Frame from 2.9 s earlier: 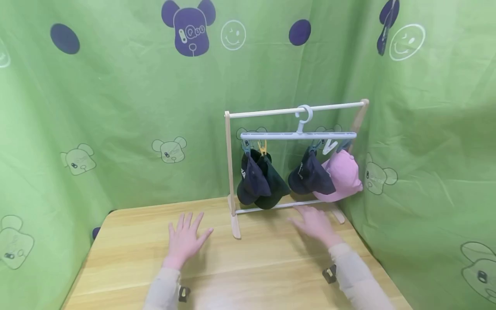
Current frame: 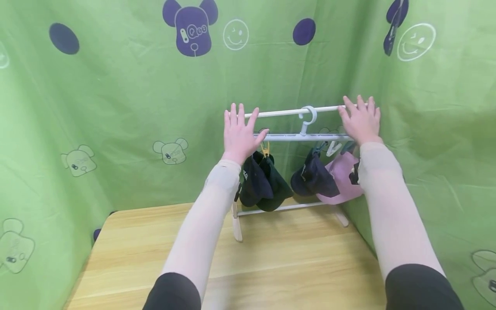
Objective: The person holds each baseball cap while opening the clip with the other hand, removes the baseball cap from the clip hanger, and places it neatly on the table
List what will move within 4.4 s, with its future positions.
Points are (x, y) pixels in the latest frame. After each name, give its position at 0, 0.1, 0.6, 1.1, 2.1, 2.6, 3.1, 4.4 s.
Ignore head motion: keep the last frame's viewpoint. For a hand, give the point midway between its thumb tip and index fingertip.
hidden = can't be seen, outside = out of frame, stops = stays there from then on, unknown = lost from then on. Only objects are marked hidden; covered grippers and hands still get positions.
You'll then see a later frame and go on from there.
wooden rack with white rails: (297, 165) (297, 165) (297, 166) (297, 166) (294, 168) (290, 169) (284, 169) (263, 170)
pale blue clip hanger: (303, 137) (303, 136) (302, 137) (303, 138) (300, 139) (296, 139) (289, 140) (266, 143)
navy cap with white lettering: (255, 183) (255, 182) (255, 183) (255, 183) (252, 184) (250, 186) (243, 186) (223, 189)
right hand: (354, 101) (354, 102) (353, 104) (353, 107) (349, 109) (344, 109) unknown

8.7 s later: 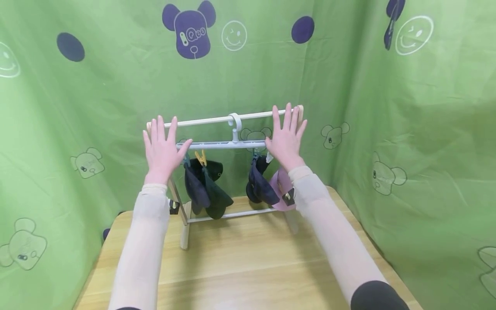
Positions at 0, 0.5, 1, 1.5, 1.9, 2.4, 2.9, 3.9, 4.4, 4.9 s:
navy cap with white lettering: (196, 189) (196, 189) (196, 189) (196, 189) (196, 189) (196, 189) (196, 189) (197, 187) (198, 194) (199, 202)
left hand: (196, 128) (194, 138) (190, 157) (191, 173) (191, 181) (196, 187) (198, 187) (203, 190) (205, 198) (204, 201)
right hand: (282, 122) (281, 127) (274, 140) (262, 154) (252, 159) (241, 163) (232, 165) (220, 167) (214, 167) (205, 170)

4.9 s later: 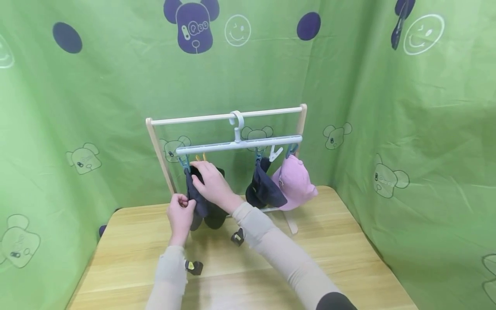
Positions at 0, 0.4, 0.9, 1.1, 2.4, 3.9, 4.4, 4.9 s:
navy cap with white lettering: (198, 201) (198, 205) (197, 207) (197, 208) (195, 208) (192, 207) (191, 207) (188, 208)
right hand: (205, 169) (200, 167) stops

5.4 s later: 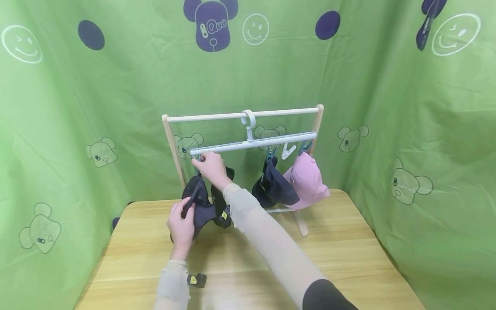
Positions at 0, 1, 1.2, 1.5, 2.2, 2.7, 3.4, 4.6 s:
navy cap with white lettering: (196, 208) (186, 215) (183, 218) (179, 221) (170, 228) (163, 236) (159, 244) (154, 248)
left hand: (206, 200) (197, 208) (195, 210) (191, 213) (182, 220) (177, 227) (177, 236) (174, 248)

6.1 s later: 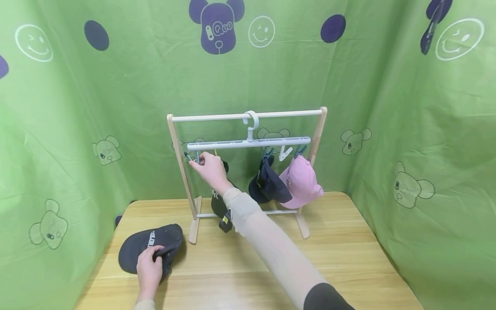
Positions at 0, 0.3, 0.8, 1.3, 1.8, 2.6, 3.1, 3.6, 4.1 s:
navy cap with white lettering: (153, 249) (150, 249) (143, 250) (137, 251) stops
left hand: (175, 249) (172, 250) (165, 251) (160, 252) (159, 249) (172, 227) (184, 209) (203, 191) (213, 180)
right hand: (207, 161) (207, 161) (207, 161) (207, 161) (208, 160) (215, 156) (221, 155) (224, 155) (222, 147)

